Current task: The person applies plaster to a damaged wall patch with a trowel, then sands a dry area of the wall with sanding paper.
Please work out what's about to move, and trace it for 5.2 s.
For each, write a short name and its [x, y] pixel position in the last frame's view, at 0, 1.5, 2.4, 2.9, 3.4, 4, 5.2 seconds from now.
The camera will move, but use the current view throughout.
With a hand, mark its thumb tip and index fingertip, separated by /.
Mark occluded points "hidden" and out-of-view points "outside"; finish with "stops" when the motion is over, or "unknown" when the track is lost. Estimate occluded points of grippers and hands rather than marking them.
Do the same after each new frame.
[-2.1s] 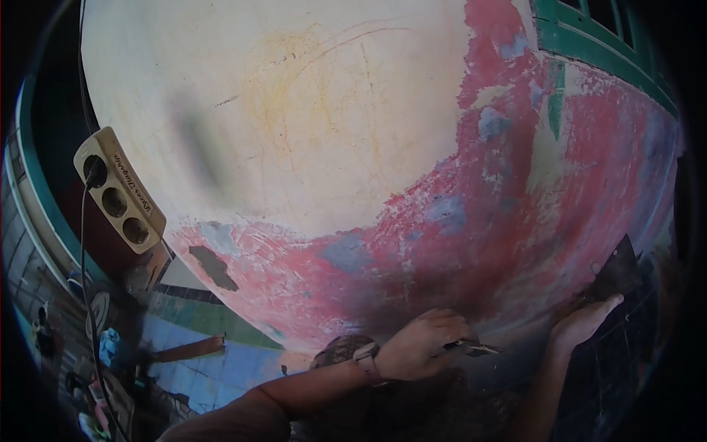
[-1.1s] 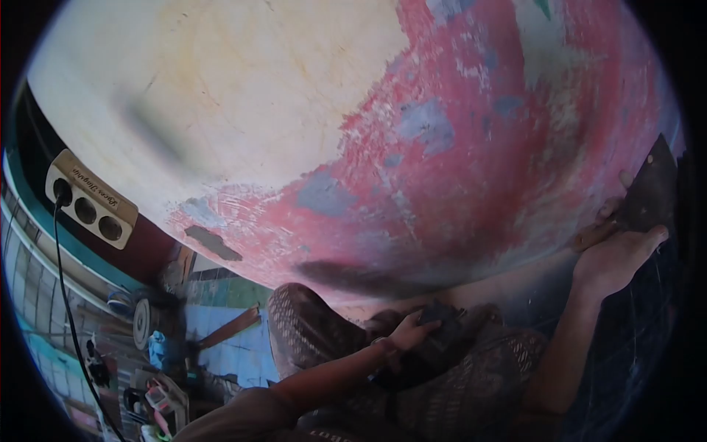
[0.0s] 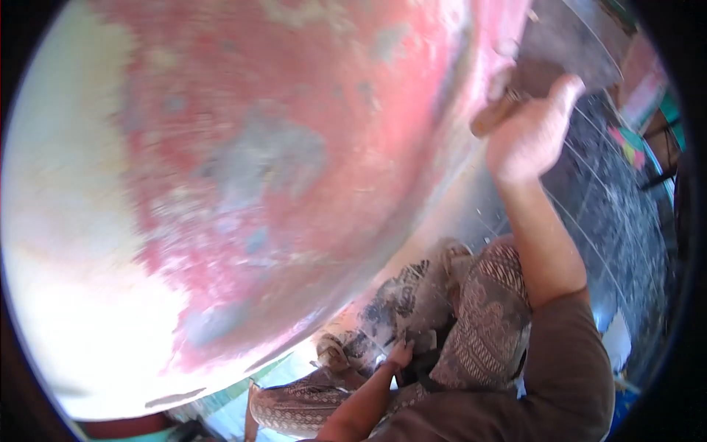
wide metal scraper with wooden handle: [549, 64] [209, 116] [216, 105] [231, 67] [211, 146] [205, 181] [275, 197]
small putty knife: [421, 343] [346, 346] hidden hidden [316, 354] [302, 358] [294, 354]
left hand: [413, 340]/[409, 337] [346, 346]/[344, 331] [324, 345]/[326, 332] [322, 349]/[322, 334] [318, 357]/[317, 341] [301, 366]/[299, 354] [294, 357]/[291, 350]
right hand: [576, 80]/[518, 54] [199, 220]/[216, 40] [214, 164]/[218, 53] [225, 118]/[235, 10] [215, 190]/[192, 107] [215, 219]/[182, 151] [257, 207]/[305, 143]

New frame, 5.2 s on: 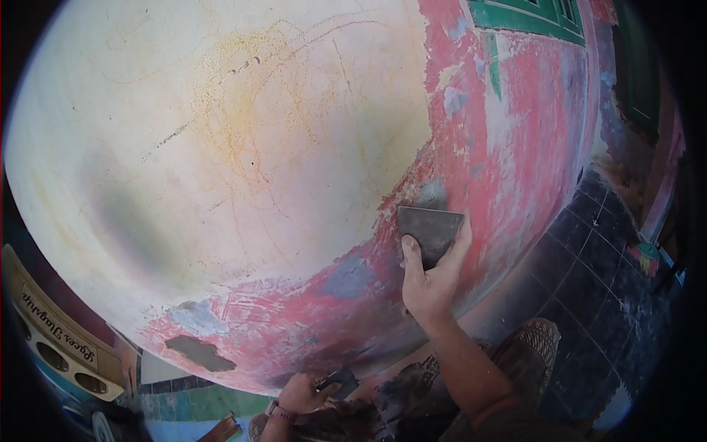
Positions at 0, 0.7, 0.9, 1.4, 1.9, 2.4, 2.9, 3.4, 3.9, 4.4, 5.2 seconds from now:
wide metal scraper with wooden handle: [430, 235] [466, 142] [464, 147] [463, 151] [464, 155] [465, 155] [458, 164] [461, 160] [469, 157] [458, 165] [451, 172]
small putty knife: [338, 385] [343, 388] [345, 389] [348, 388] stops
right hand: [414, 239]/[459, 210] [449, 138]/[467, 141] [446, 140]/[463, 143] [442, 144]/[464, 147] [446, 147]/[463, 149] [445, 149]/[466, 153] [438, 158]/[460, 159] [442, 152]/[461, 157] [452, 150]/[470, 154] [441, 158]/[462, 160] [435, 167]/[454, 158]

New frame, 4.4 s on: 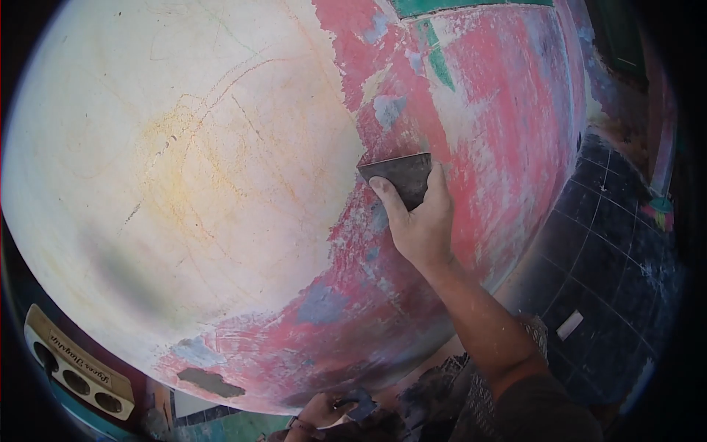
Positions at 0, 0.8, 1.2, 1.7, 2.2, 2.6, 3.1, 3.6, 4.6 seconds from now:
wide metal scraper with wooden handle: [402, 180] [398, 188] [396, 192] [402, 189] [403, 186] [393, 200] [393, 194] [400, 187] [393, 202]
right hand: [378, 178]/[407, 172] [377, 187]/[399, 171] [375, 192]/[397, 180] [377, 188]/[400, 182] [380, 188]/[405, 175] [372, 204]/[391, 189] [366, 198]/[394, 182] [375, 189]/[400, 178] [371, 205]/[396, 189]

